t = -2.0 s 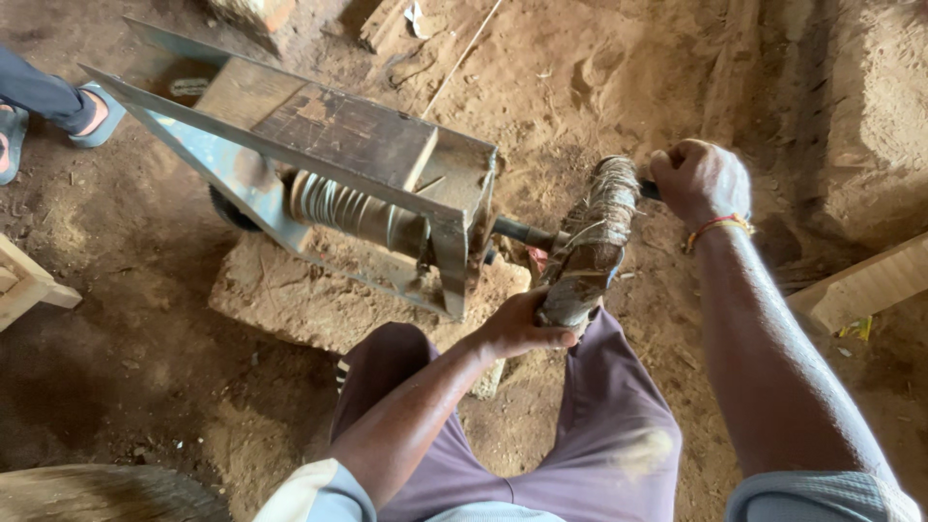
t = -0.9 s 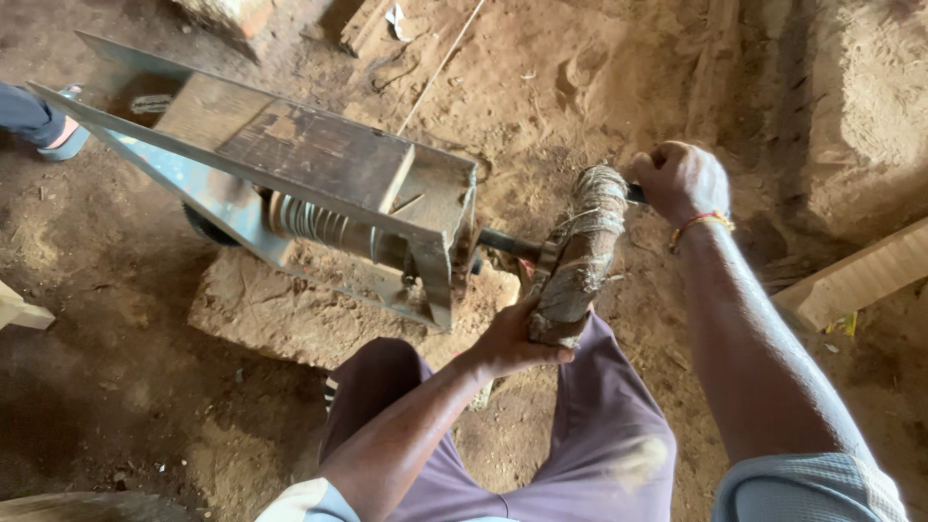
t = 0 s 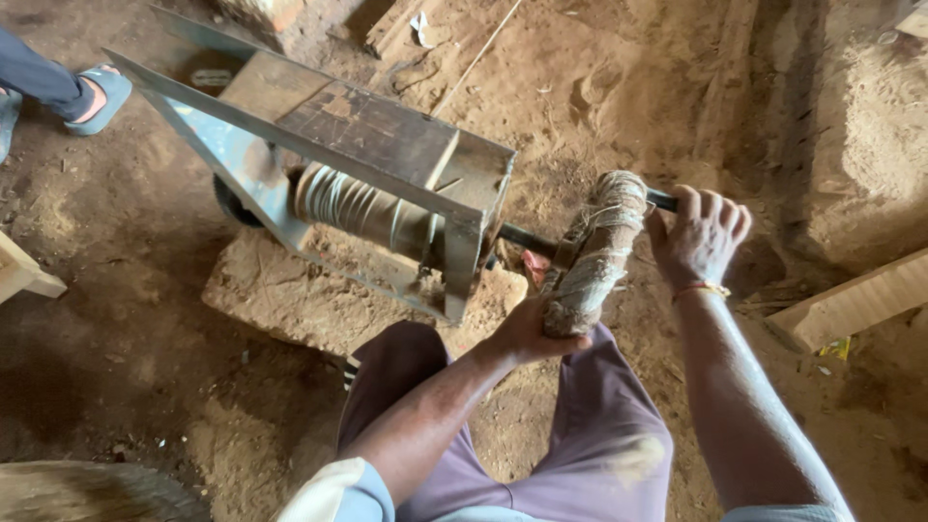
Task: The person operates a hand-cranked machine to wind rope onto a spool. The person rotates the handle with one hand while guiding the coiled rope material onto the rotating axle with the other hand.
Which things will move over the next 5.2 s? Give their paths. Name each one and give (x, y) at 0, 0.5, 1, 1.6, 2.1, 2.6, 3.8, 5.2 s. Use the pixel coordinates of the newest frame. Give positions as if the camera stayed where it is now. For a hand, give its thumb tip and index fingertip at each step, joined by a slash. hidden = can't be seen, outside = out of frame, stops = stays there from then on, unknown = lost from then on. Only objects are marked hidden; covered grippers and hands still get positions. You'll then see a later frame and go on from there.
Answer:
left hand: (587, 345)/(580, 317) (584, 346)/(581, 320) (587, 329)/(587, 312) (593, 346)/(584, 315) (601, 335)/(588, 319) (600, 330)/(588, 290) (573, 338)/(552, 265) (575, 371)/(569, 331)
right hand: (655, 209)/(677, 202) (655, 208)/(667, 209) (647, 210)/(666, 215) (651, 210)/(667, 219) (646, 221)/(660, 215) stops

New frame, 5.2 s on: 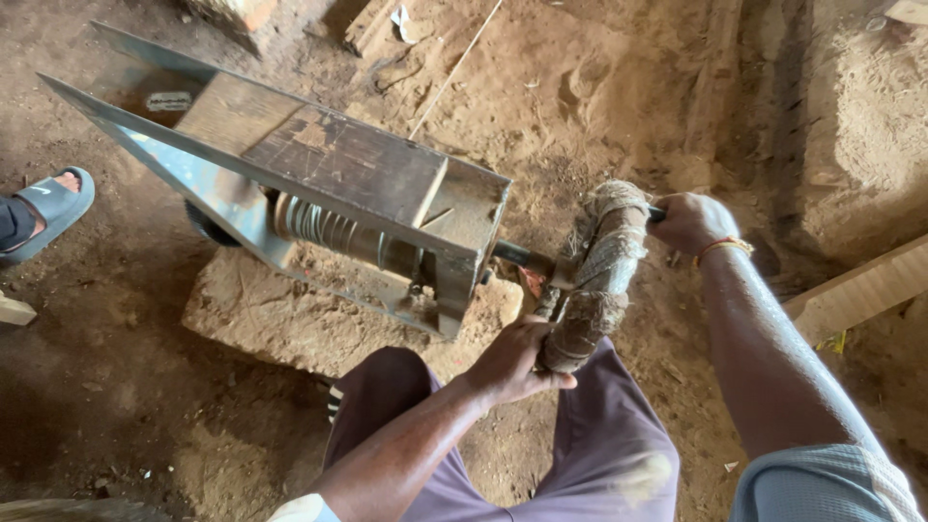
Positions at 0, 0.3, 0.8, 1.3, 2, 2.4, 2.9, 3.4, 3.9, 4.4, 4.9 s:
left hand: (573, 390)/(566, 347) (573, 388)/(566, 346) (584, 385)/(568, 352) (583, 379)/(565, 342) (576, 390)/(553, 299) (575, 385)/(553, 301) (585, 384)/(556, 307) (582, 380)/(562, 327) (599, 368)/(551, 298) (677, 269)/(648, 193) (640, 233)/(626, 201)
right hand: (652, 224)/(655, 220) (655, 223)/(657, 225) (654, 232)/(648, 224) (650, 232)/(646, 225) (661, 222)/(650, 211) (653, 235)/(649, 212) (662, 245)/(653, 232) (663, 250)/(650, 231) (632, 255)/(642, 231) (622, 237)/(631, 223) (609, 260)/(628, 236)

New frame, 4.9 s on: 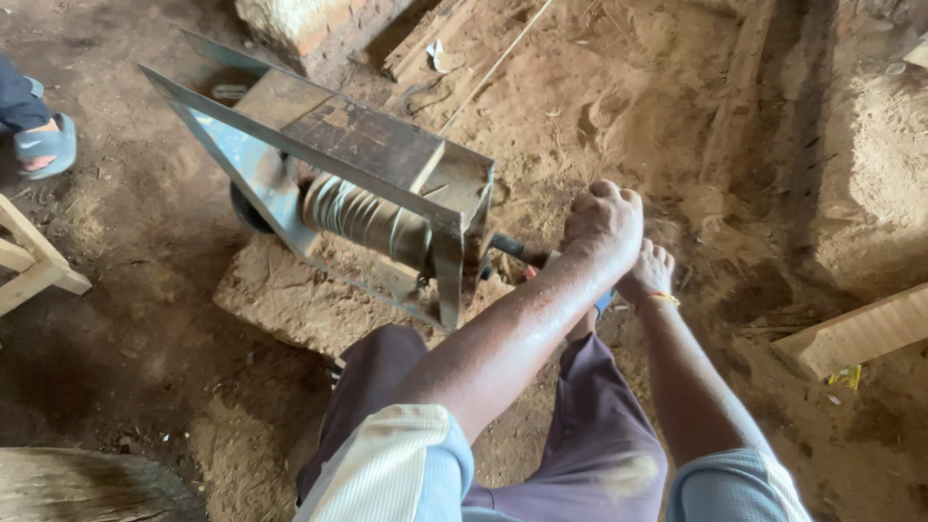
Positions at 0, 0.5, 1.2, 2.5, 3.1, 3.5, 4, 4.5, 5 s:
left hand: (625, 227)/(614, 197) (631, 231)/(619, 192) (630, 223)/(615, 196) (634, 222)/(619, 195) (636, 217)/(623, 191) (633, 214)/(623, 190) (635, 211)/(626, 188) (630, 218)/(625, 169) (611, 258)/(620, 189)
right hand: (607, 262)/(629, 242) (607, 261)/(623, 250) (604, 261)/(623, 248) (604, 266)/(623, 258) (598, 267)/(618, 257) (596, 272)/(616, 257) (593, 276)/(609, 266) (598, 276)/(606, 268) (595, 281)/(613, 265)

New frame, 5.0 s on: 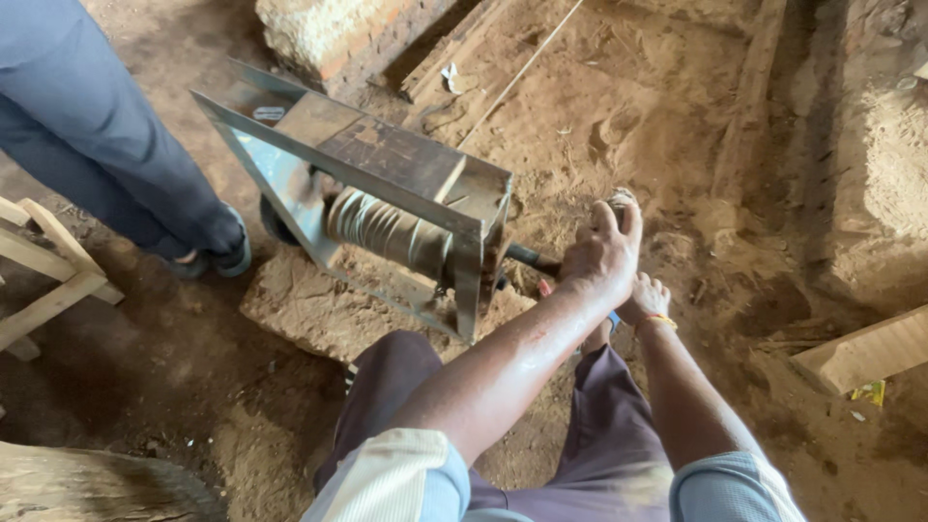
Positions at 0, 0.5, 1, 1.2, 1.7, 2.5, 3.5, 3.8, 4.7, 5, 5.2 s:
left hand: (619, 263)/(625, 197) (626, 254)/(627, 197) (633, 247)/(631, 196) (634, 244)/(629, 196) (631, 238)/(623, 193) stops
right hand: (606, 291)/(624, 275) (602, 292)/(625, 278) (604, 297)/(627, 281) (607, 300)/(626, 287) (609, 307)/(621, 286) (608, 312)/(616, 296) (607, 313)/(620, 290) (608, 317)/(618, 296) stops

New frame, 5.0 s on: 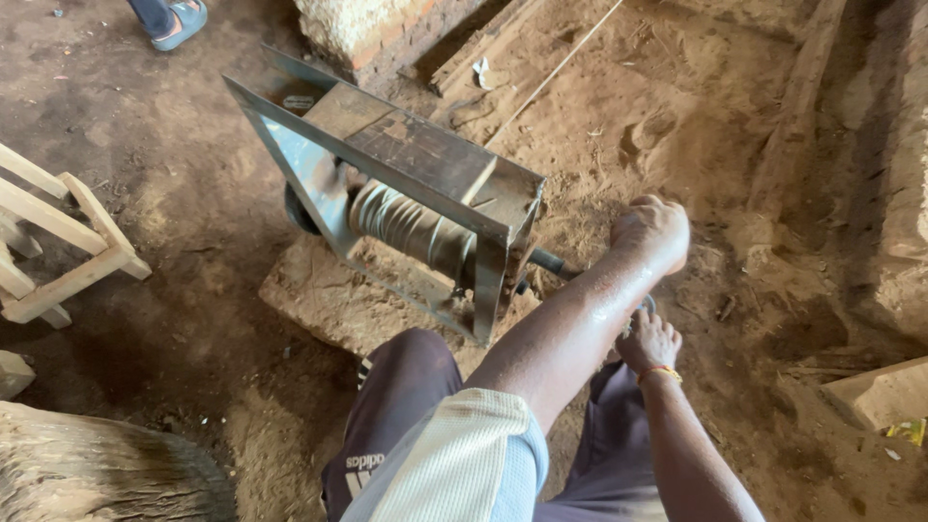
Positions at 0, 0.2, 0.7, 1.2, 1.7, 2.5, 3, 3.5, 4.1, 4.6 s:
left hand: (656, 253)/(644, 213) (655, 253)/(644, 214) (655, 252)/(643, 213) (654, 251)/(641, 215) (655, 252)/(641, 216) (655, 248)/(640, 214) (659, 247)/(644, 214) (664, 246)/(646, 211) (672, 246)/(649, 209) (685, 251)/(660, 210)
right hand: (623, 332)/(636, 313) (623, 333)/(636, 313) (623, 335)/(635, 314) (622, 334)/(633, 315) (621, 331)/(633, 316) (618, 331)/(631, 322) (618, 330)/(632, 322) (617, 330)/(627, 317) (638, 315)/(644, 302) (594, 290)/(658, 252)

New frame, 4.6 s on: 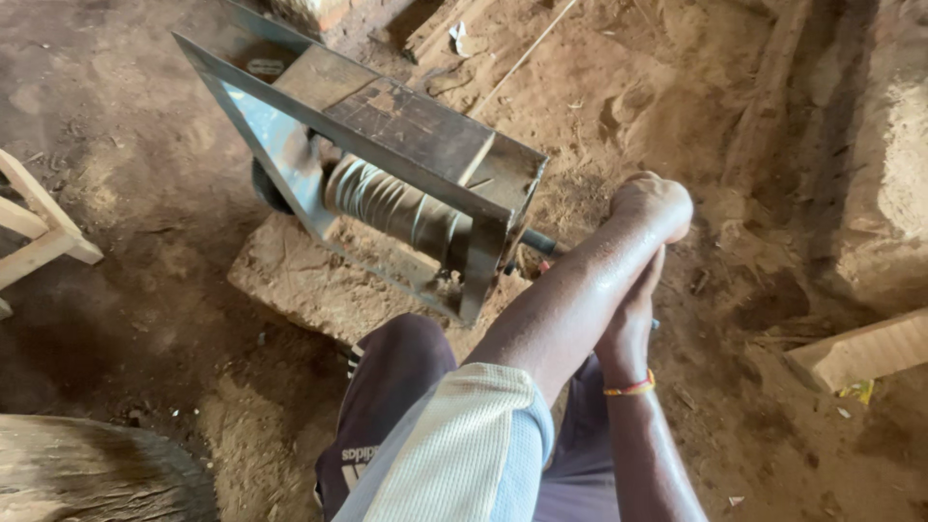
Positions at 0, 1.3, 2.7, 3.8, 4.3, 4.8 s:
cloth-wrapped crank wheel with handle: (612, 270) (551, 144) (592, 276) (601, 276) stops
left hand: (683, 231)/(658, 190) (539, 230)/(538, 197) (574, 346)/(571, 323) (575, 338)/(588, 319) stops
right hand: (601, 271)/(661, 232) (547, 131)/(598, 98) (600, 206)/(611, 184) (614, 200)/(618, 189) stops

